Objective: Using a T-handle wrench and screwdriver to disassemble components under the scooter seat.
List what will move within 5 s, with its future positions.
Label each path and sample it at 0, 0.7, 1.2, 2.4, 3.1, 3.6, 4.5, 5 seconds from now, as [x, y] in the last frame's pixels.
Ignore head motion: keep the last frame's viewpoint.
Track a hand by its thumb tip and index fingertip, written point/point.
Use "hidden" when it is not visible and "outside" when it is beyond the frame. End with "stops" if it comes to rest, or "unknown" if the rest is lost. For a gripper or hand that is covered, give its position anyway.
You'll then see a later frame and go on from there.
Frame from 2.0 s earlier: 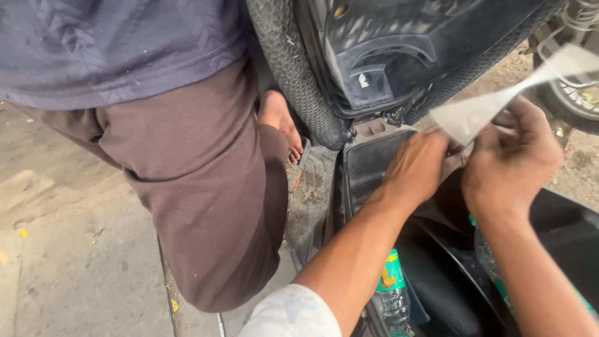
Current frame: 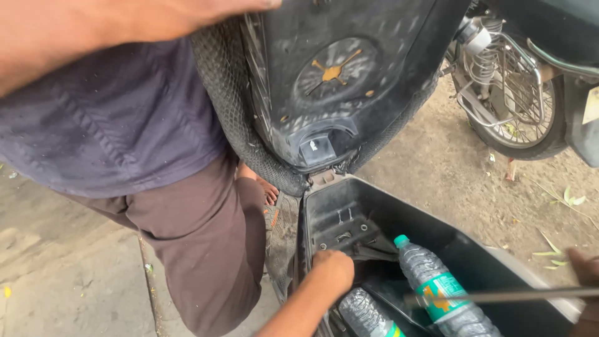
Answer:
metal T-handle wrench: hidden [386, 227] [333, 211] [332, 235] [332, 235] [339, 226] [349, 219] [339, 220]
left hand: [342, 281]/[342, 278] [379, 308]/[376, 312] [393, 305]/[386, 301] [322, 254]/[309, 230] [320, 248]/[321, 238] [326, 244]/[326, 232] [321, 255]/[334, 222] [329, 249]/[334, 221]

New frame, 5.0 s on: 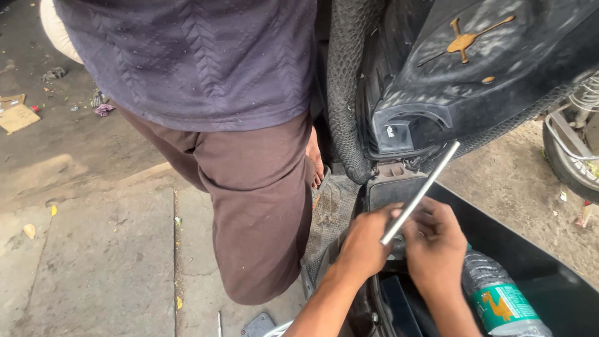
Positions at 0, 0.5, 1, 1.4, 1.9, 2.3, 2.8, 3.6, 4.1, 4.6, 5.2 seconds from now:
metal T-handle wrench: [414, 204] [414, 199] [415, 206] [403, 193] [424, 220] [412, 202] [393, 203] [384, 220] [379, 218] stops
left hand: [397, 232]/[407, 203] [397, 229]/[400, 200] [385, 226]/[388, 200] [386, 229]/[393, 207] [395, 222]/[391, 210] [385, 233]/[393, 217] [386, 233]/[385, 212] [394, 220]/[393, 223] [392, 219]/[393, 220] stops
right hand: [400, 215]/[410, 204] [396, 211]/[407, 198] [392, 210]/[397, 208] [387, 214]/[402, 199] [397, 206]/[404, 200] [388, 211]/[394, 203] [389, 225]/[394, 215] [373, 225]/[372, 218] [368, 234]/[367, 217] stops

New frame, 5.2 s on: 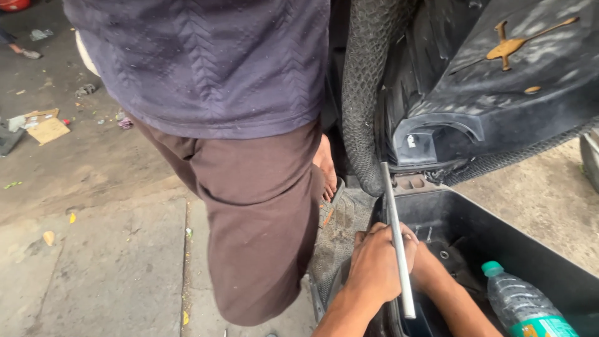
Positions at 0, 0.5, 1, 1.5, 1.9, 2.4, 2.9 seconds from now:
metal T-handle wrench: [397, 240] [398, 239] [401, 239] [401, 238] [402, 238] [408, 242] [416, 245]
left hand: [412, 242]/[411, 243] [412, 243]/[414, 243] [413, 241]/[415, 243] [415, 241]/[415, 243] [418, 242]/[417, 243] [419, 243]/[423, 248] [426, 245]/[429, 247]
right hand: [386, 261]/[383, 243] [385, 259]/[381, 243] [388, 260]/[385, 242] [387, 260]/[383, 243] [392, 259]/[391, 240] [393, 263]/[391, 244] [402, 259]/[402, 244]

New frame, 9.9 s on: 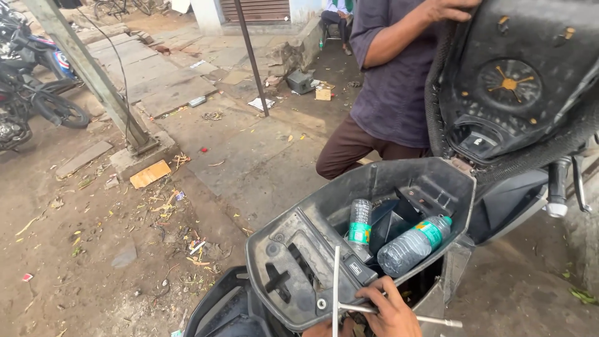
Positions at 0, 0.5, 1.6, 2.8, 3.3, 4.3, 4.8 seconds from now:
metal T-handle wrench: [360, 309] [369, 307] [373, 314] [383, 305] stops
left hand: [343, 328]/[344, 316] outside/[336, 325] outside outside outside outside outside
right hand: [362, 311]/[357, 292] [366, 310]/[366, 290] [377, 319]/[374, 296] [379, 312]/[385, 296] stops

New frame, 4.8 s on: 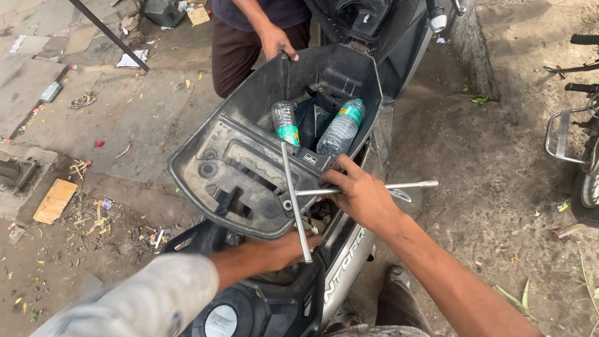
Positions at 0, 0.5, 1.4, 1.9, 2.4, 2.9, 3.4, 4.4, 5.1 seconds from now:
metal T-handle wrench: [321, 192] [324, 191] [324, 194] [322, 196] [322, 196] [322, 196] [330, 187] [344, 267] [336, 262]
black plastic storage bin: [283, 140] [287, 139] [284, 140] [283, 142] [282, 142] [283, 142] [284, 138] [305, 137] [321, 137]
left hand: [309, 253]/[315, 246] [297, 232]/[297, 221] [305, 233]/[309, 223] [298, 261]/[300, 255] [300, 232]/[300, 232] [302, 235]/[300, 238] [293, 258]/[299, 245] [294, 243]/[315, 227] [302, 234]/[315, 231]
right hand: [326, 197]/[322, 181] [327, 196]/[325, 181] [329, 200]/[325, 184] [328, 202]/[322, 186] [329, 202]/[323, 186] [327, 202]/[323, 186] [331, 196]/[328, 177] [335, 236]/[325, 241] [331, 240]/[323, 244]

